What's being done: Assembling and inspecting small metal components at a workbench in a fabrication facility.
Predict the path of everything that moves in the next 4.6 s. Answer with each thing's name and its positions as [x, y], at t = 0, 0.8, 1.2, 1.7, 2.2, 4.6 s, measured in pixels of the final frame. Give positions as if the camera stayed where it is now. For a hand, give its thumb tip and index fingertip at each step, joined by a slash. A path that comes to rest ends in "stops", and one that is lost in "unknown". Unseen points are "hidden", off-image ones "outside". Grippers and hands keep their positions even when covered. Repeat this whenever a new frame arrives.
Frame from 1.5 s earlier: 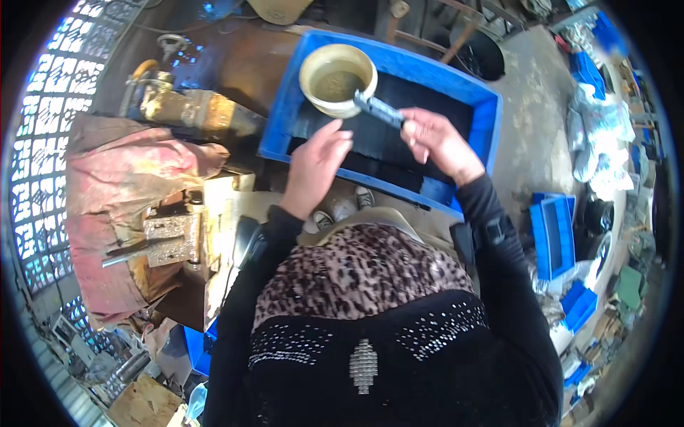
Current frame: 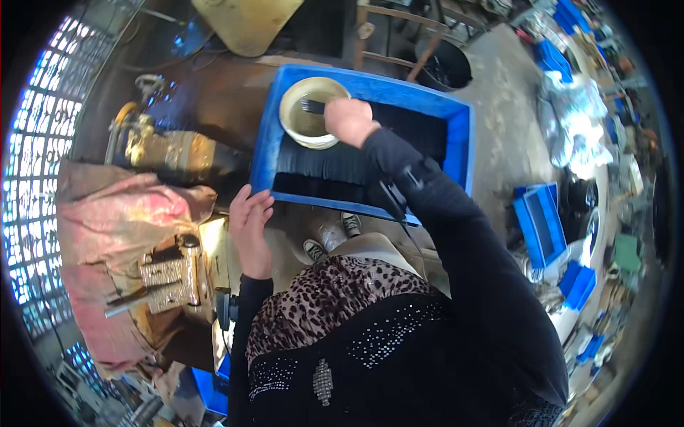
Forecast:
bundle of dark flat metal strips: [317, 107] [418, 163] [412, 164] hidden hidden hidden
left hand: [258, 204]/[251, 187] [275, 200]/[273, 183] [273, 201]/[271, 185] [272, 203]/[272, 188] [275, 203]/[277, 191] [276, 333]/[278, 328]
right hand: [330, 123]/[335, 121] [414, 173]/[416, 182] [408, 178]/[417, 177] [407, 171]/[419, 177] [403, 173]/[416, 182] [428, 268]/[424, 276]

